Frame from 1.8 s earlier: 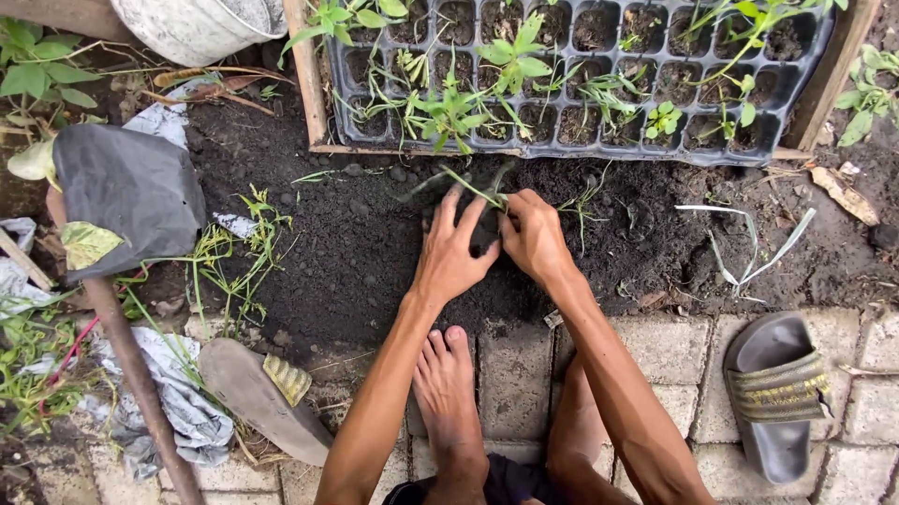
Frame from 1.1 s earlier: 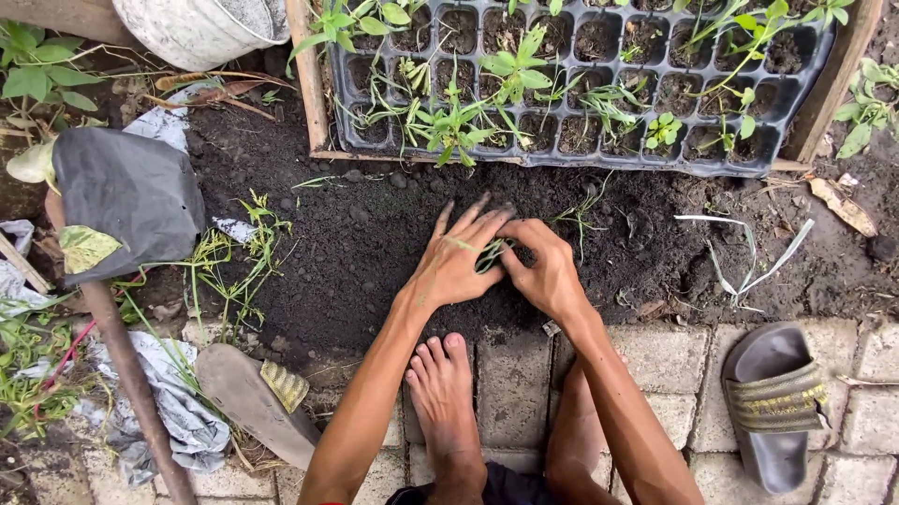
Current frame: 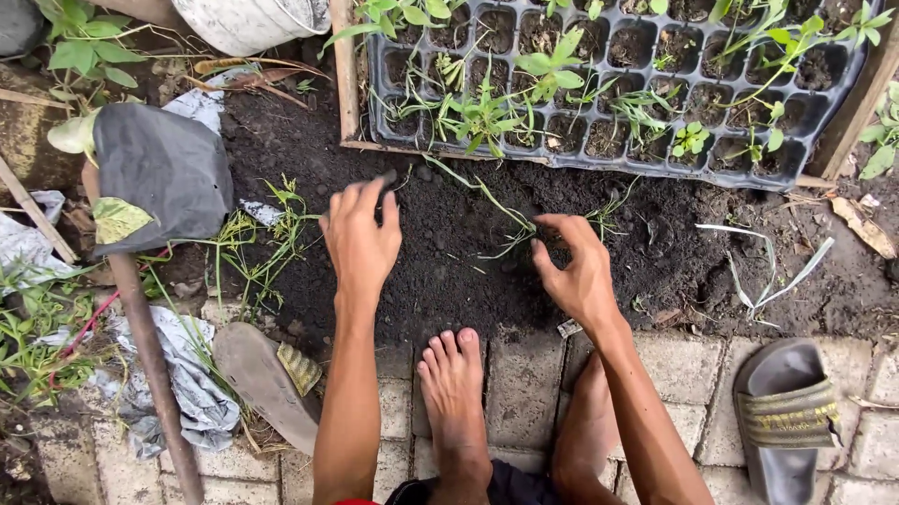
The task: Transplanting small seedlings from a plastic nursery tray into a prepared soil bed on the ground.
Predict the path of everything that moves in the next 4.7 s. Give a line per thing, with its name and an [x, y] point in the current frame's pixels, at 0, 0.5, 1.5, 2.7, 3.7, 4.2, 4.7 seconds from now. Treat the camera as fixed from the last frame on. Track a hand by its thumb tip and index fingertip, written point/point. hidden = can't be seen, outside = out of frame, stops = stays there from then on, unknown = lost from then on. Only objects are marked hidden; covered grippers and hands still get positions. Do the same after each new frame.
small thin-leaved green seedling: [398, 184] [468, 217] hidden [456, 239] [452, 241] [454, 236] [456, 231]
left hand: [395, 198]/[391, 184] [450, 206]/[451, 198] [405, 249]/[377, 209] [454, 264]/[413, 194] [435, 237]/[420, 215] [488, 261]/[475, 221] [516, 250]/[504, 203]
right hand: [537, 239]/[538, 216] [480, 252]/[478, 219] [454, 234]/[449, 229] [470, 260]/[463, 234] [450, 242]/[441, 218] [454, 237]/[440, 212] [543, 265]/[564, 221]

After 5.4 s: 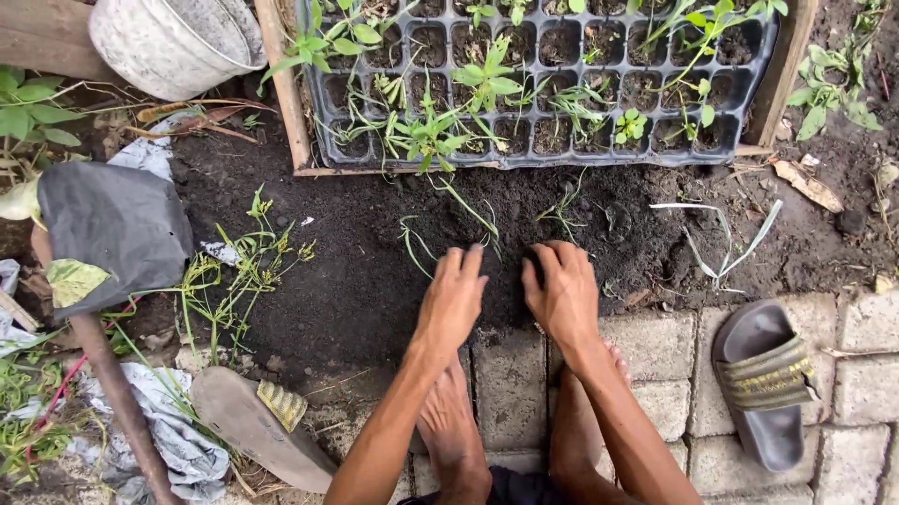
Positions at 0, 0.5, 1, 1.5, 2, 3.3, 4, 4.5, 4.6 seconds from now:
left hand: [482, 275]/[479, 246] [519, 272]/[522, 251] [341, 287]/[298, 276] [361, 247]/[319, 233] [389, 235]/[377, 216] [542, 232]/[543, 191] [474, 266]/[461, 245] [437, 272]/[395, 238] [456, 288]/[410, 247]
right hand: [529, 261]/[533, 249] [547, 260]/[575, 220] [472, 288]/[472, 266] [472, 273]/[471, 255] [498, 264]/[499, 251] [550, 244]/[554, 217] [550, 244]/[573, 207] [568, 238]/[585, 210] [559, 246]/[577, 215]

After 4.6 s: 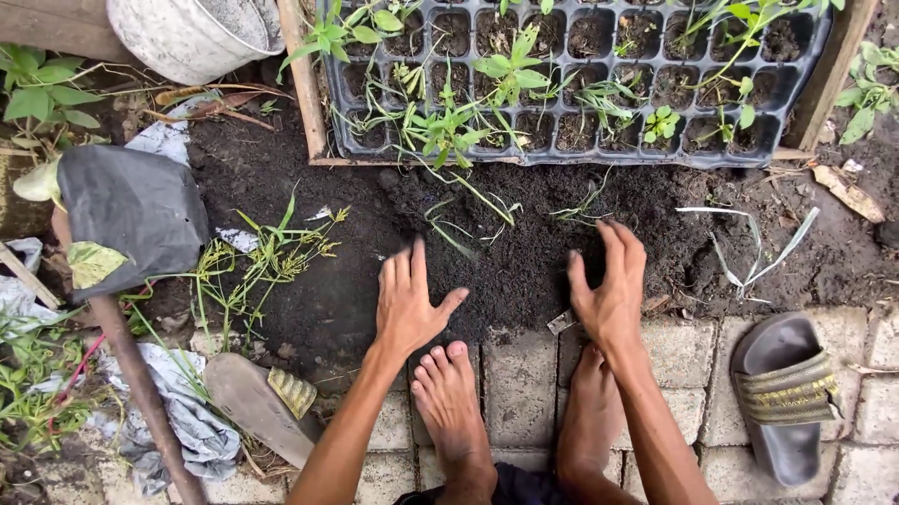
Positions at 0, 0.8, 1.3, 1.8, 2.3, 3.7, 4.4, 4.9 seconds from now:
small thin-leaved green seedling: [444, 230] [444, 230] [444, 230] [444, 230] [424, 230] [456, 235] [349, 181] [349, 181]
left hand: [466, 286]/[421, 241] [605, 253]/[618, 225] [519, 284]/[525, 267] [426, 240]/[404, 202] [425, 261]/[413, 235] [444, 261]/[441, 229] [365, 254]/[363, 237] [476, 254]/[483, 230]
right hand: [575, 250]/[596, 219] [636, 242]/[642, 218] [577, 240]/[610, 197] [535, 246]/[580, 208] [428, 235]/[419, 217] [465, 232]/[460, 222] [419, 237]/[427, 227] [511, 213]/[511, 200]

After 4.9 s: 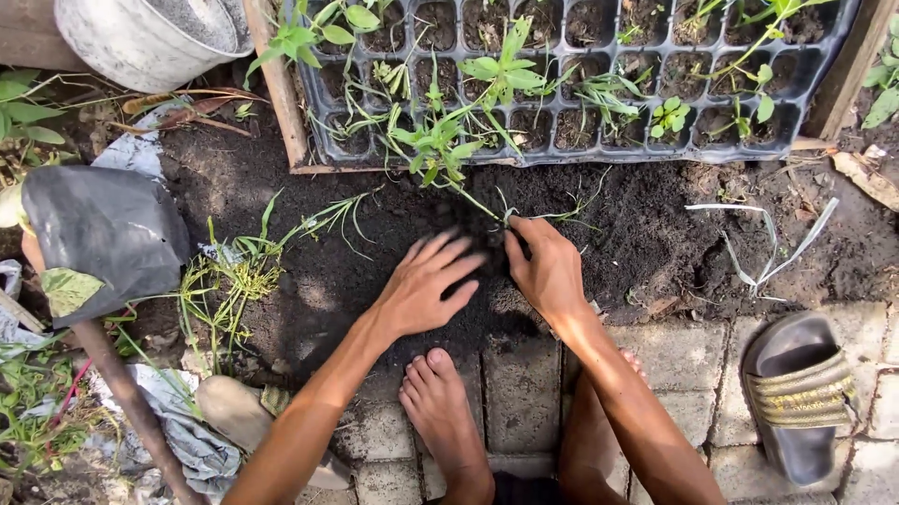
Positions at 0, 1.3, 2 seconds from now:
long green onion-like seedling: [478, 205] [443, 203] [390, 252]
left hand: [471, 282]/[477, 253] [453, 283]/[449, 258] [516, 252]/[517, 195]
right hand: [506, 237]/[505, 222] [485, 235]/[479, 219] [550, 235]/[550, 217]

